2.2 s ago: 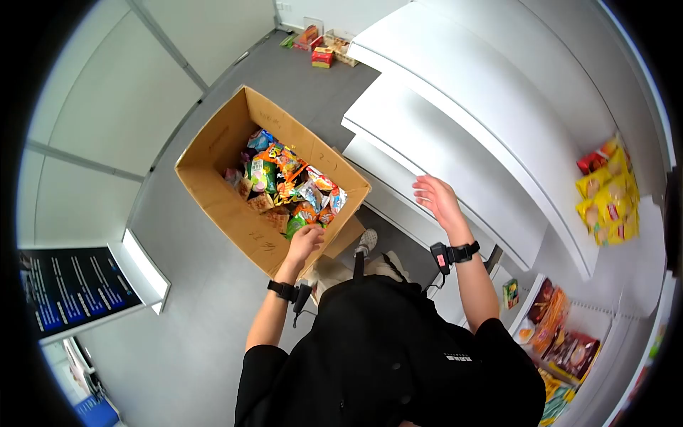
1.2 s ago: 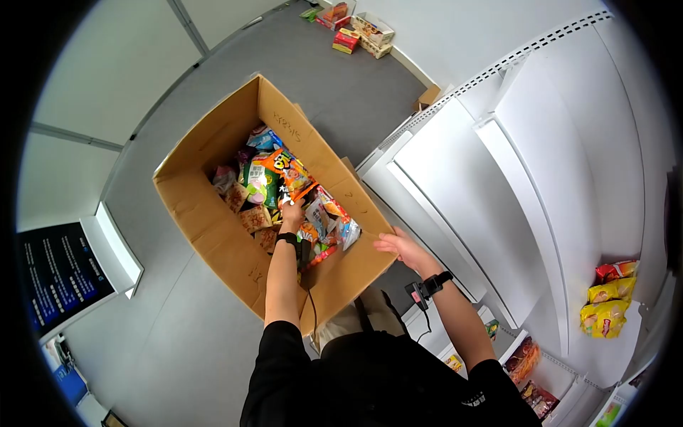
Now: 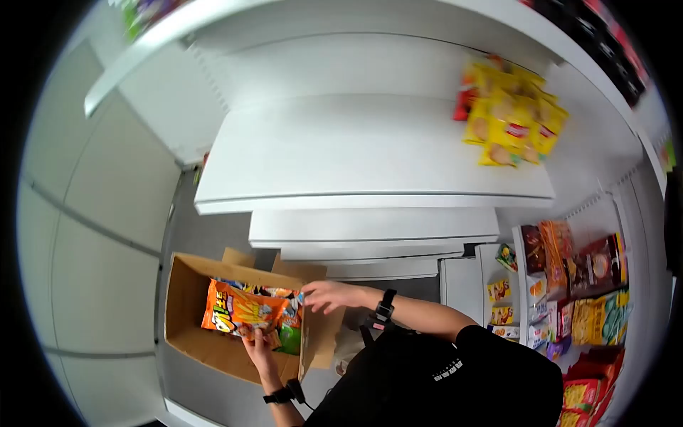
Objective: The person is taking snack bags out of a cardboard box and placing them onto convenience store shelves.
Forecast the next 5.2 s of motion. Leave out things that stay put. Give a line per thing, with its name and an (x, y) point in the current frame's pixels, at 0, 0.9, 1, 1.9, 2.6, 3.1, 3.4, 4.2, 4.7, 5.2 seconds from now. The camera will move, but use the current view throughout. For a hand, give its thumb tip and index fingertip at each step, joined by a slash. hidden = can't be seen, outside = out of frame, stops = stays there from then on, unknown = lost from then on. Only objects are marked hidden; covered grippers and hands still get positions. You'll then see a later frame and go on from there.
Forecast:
orange potato snack bag: (244, 310) (466, 147) (458, 118) (428, 74) stops
white and blue cake packet: (277, 307) (277, 307) (277, 307) (277, 307) (277, 307) (277, 307) (277, 307) (277, 307) (278, 306) (261, 310)
left hand: (256, 329)/(249, 323) (469, 162)/(455, 161) (465, 131)/(450, 132) (429, 76)/(405, 71) (255, 295)/(251, 285) (262, 354)/(266, 350) (247, 348)/(251, 345) (260, 314)/(266, 315) (280, 306)/(285, 307) (250, 316)/(254, 314)
right hand: (308, 299)/(304, 292) (507, 230)/(494, 214) (509, 229)/(496, 214) (513, 228)/(499, 222) (415, 279)/(399, 281) (301, 293)/(298, 294) (274, 286)/(281, 284) (248, 269)/(257, 276) (248, 268)/(256, 277) (252, 273)/(264, 273)

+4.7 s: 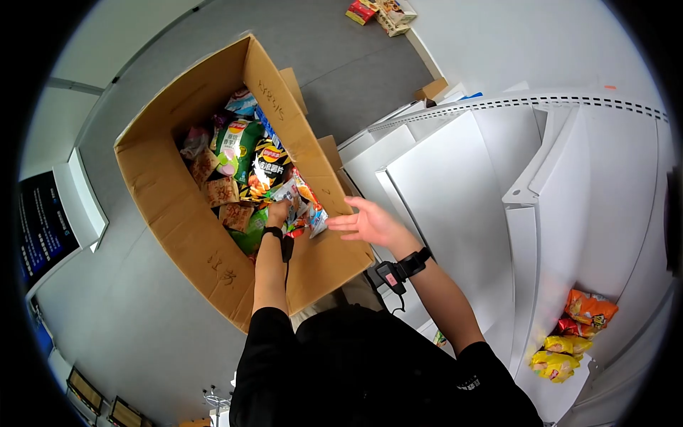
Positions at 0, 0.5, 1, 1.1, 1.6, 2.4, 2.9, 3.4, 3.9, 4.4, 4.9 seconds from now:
white and blue cake packet: (286, 196) (286, 218) (339, 303) (357, 319) (400, 401) outside outside stops
left hand: (289, 200)/(290, 203) (265, 213)/(271, 213) (308, 298)/(318, 290) (326, 315)/(335, 307) (378, 384)/(379, 380) outside outside outside outside/(320, 426) (274, 383)/(280, 380) (262, 333)/(268, 329)
right hand: (348, 197)/(336, 203) (350, 214)/(346, 204) (362, 316)/(350, 301) (371, 330)/(366, 315) (400, 404)/(402, 395) outside outside outside outside (363, 407)/(355, 400) (393, 365)/(380, 347)

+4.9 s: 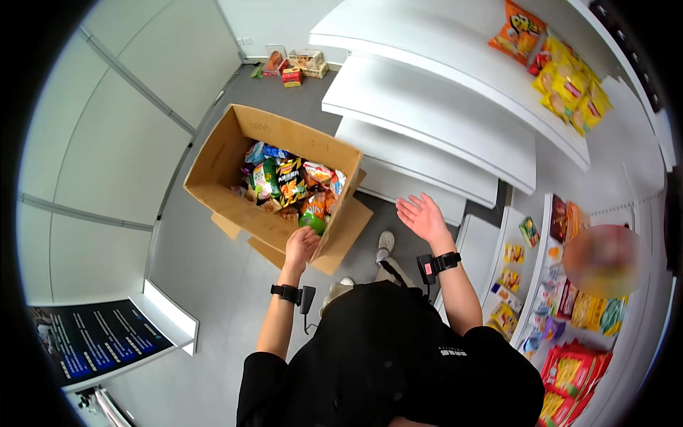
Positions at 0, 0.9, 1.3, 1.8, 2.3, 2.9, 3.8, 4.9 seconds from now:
blue Oreo box: (275, 152) (275, 152) (275, 152) (275, 152) (278, 157) (313, 176) (474, 340) (473, 372)
left hand: (305, 231)/(311, 231) (281, 170)/(281, 175) (283, 149)/(283, 146) (281, 149)/(286, 154) (280, 157)/(283, 156) (304, 187)/(311, 180) (473, 332)/(477, 321) (430, 308)/(432, 299)
right hand: (423, 196)/(409, 199) (334, 132)/(340, 146) (337, 133)/(339, 146) (338, 133)/(341, 146) (338, 131)/(341, 143) (356, 154)/(350, 161) (476, 359)/(471, 350) (462, 346)/(457, 341)

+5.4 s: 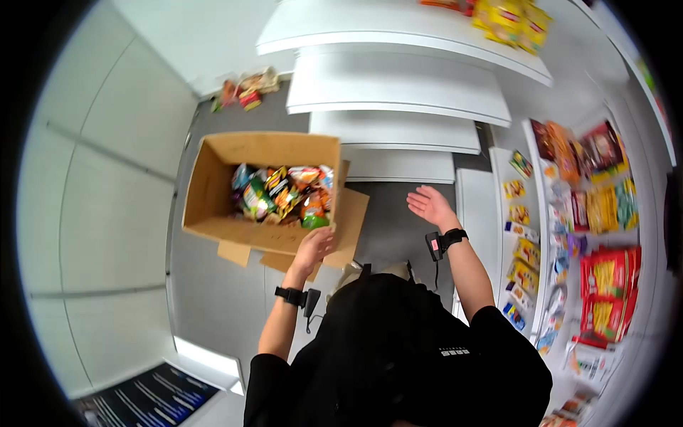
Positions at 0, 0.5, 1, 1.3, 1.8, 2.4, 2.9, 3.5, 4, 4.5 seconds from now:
black and yellow Lay's chip bag: (281, 187) (281, 187) (281, 187) (281, 187) (279, 188) (285, 181) (288, 156) (394, 106) (473, 94) outside
left hand: (324, 232)/(330, 228) (279, 222)/(287, 220) (278, 193)/(284, 199) (282, 197)/(287, 204) (285, 200)/(288, 199) (276, 202)/(278, 201) (281, 189)/(284, 187) (332, 150)/(339, 158) (476, 105)/(458, 93) outside
right hand: (423, 186)/(415, 189) (327, 144)/(327, 152) (293, 129)/(295, 139) (290, 129)/(296, 137) (287, 128)/(297, 137) (296, 137)/(304, 136) (303, 157)/(302, 169) (410, 123)/(409, 109) (496, 120)/(491, 100) (499, 87)/(493, 78)

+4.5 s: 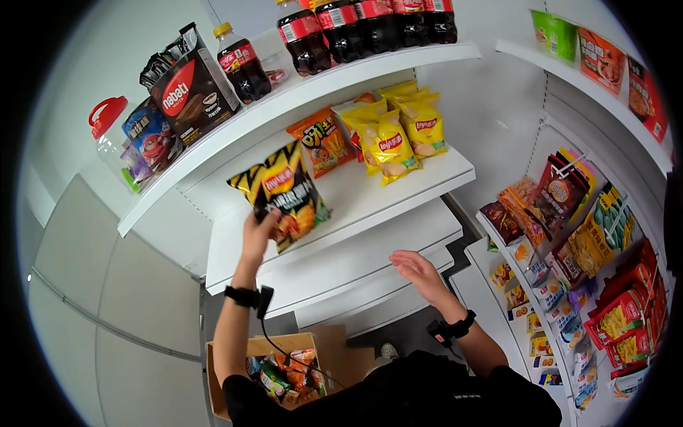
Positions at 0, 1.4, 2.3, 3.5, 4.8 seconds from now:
black and yellow Lay's chip bag: (283, 196) (279, 160) stops
left hand: (277, 210)/(276, 214) (249, 234)/(250, 229) (258, 415)/(264, 414) (275, 382)/(282, 385) (263, 388)/(266, 384)
right hand: (400, 269)/(395, 254) (394, 272)/(380, 273) (303, 369)/(300, 374) (262, 339)/(276, 340) (253, 354)/(268, 345)

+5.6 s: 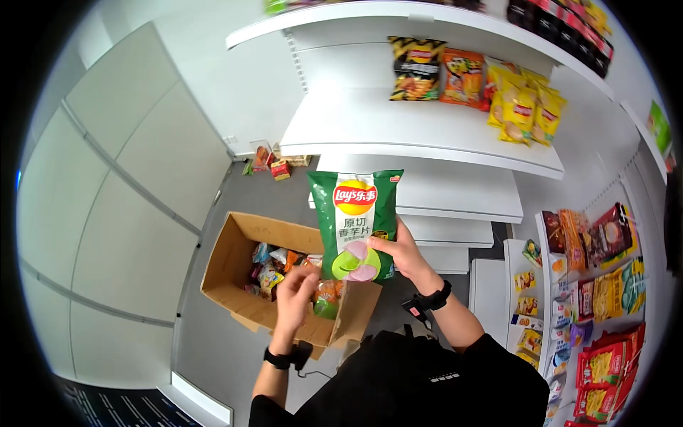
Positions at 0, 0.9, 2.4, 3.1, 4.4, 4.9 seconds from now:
green Lay's chip bag: (355, 224) (445, 106) (417, 77) stops
left hand: (314, 279)/(316, 270) (452, 115)/(443, 118) (366, 138)/(354, 131) (289, 324)/(291, 324) (279, 308)/(284, 313) (301, 292)/(303, 301)
right hand: (371, 242)/(372, 216) (498, 186)/(505, 159) (464, 208)/(464, 190) (382, 273)/(377, 267) (313, 226)/(327, 225) (315, 224)/(319, 232)

